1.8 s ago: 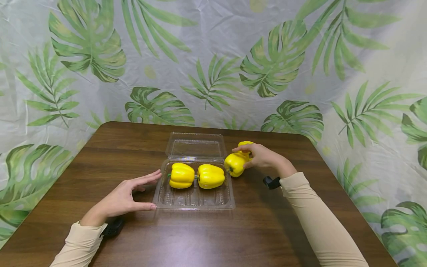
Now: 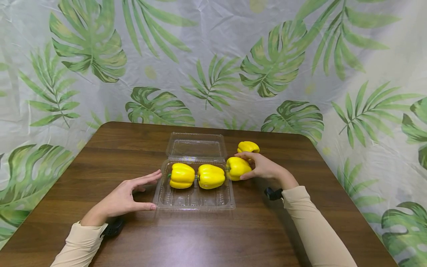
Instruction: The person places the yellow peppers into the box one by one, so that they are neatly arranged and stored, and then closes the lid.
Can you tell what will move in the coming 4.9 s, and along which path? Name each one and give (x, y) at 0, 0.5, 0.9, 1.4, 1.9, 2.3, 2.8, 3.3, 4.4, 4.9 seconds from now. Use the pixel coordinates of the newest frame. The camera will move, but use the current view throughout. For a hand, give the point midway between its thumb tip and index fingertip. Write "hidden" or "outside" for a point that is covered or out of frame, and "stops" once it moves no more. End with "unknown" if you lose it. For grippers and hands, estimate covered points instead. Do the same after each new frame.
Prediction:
yellow bell pepper: (239, 168) (242, 169) (245, 168) (247, 165) (246, 162) (244, 161) (241, 160) (237, 161) (225, 166) (222, 170)
right hand: (240, 166) (244, 166) (247, 165) (250, 162) (249, 159) (246, 158) (242, 157) (238, 159) (225, 165) (221, 168)

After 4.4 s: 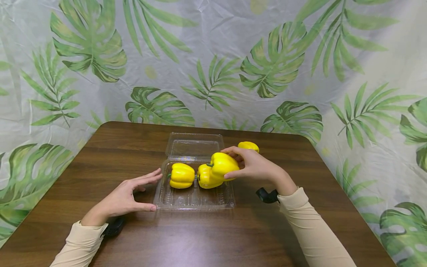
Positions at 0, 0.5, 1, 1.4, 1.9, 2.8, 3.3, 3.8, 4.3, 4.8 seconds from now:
yellow bell pepper: (225, 166) (221, 170) (216, 172) (210, 175) (202, 182) (195, 187) (189, 190) (186, 192) stops
right hand: (224, 165) (221, 168) (217, 170) (211, 173) (203, 179) (194, 183) (188, 187) (187, 188) (185, 190) (184, 190)

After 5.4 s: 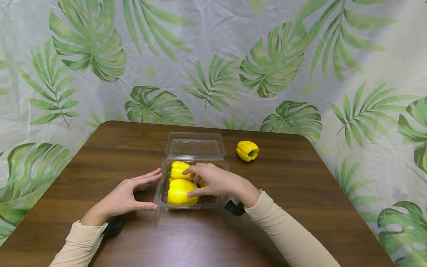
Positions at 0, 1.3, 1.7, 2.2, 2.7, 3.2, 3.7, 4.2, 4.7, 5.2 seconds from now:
right hand: (189, 185) (211, 175) (212, 175) (213, 174) (214, 172) (213, 171) (227, 156) (245, 149) (246, 151) (244, 152)

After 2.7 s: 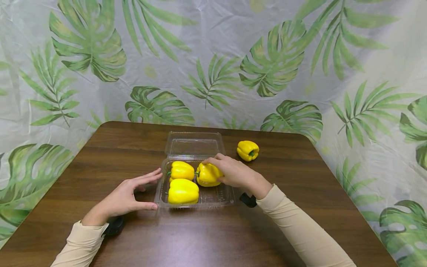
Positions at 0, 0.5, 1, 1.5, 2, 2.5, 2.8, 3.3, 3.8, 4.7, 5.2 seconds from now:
yellow bell pepper: (248, 151) (248, 151) (248, 151) (246, 150) (246, 150) (247, 152) (247, 153) (246, 157) (245, 159) (245, 160) (245, 163)
right hand: (214, 172) (213, 171) (227, 156) (245, 148) (246, 150) (245, 152) (246, 153) (248, 156) (248, 157) (245, 158) (245, 160)

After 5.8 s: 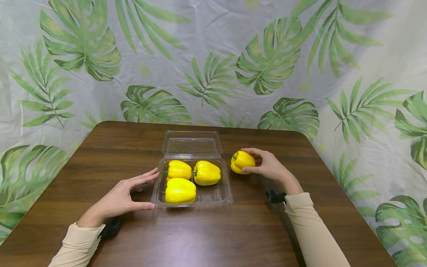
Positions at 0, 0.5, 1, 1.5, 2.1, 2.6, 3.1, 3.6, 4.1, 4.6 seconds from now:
yellow bell pepper: (243, 162) (240, 163) (234, 166) (230, 173) (226, 177) (223, 180) (218, 183) (215, 186) stops
right hand: (244, 159) (241, 161) (235, 164) (230, 170) (226, 174) (222, 177) (217, 179) (214, 182) stops

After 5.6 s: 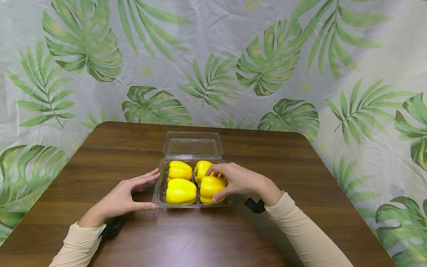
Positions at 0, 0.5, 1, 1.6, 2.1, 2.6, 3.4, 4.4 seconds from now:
right hand: (212, 187) (212, 186) (212, 189) (211, 189) (215, 184) (225, 164) (228, 155) (225, 157)

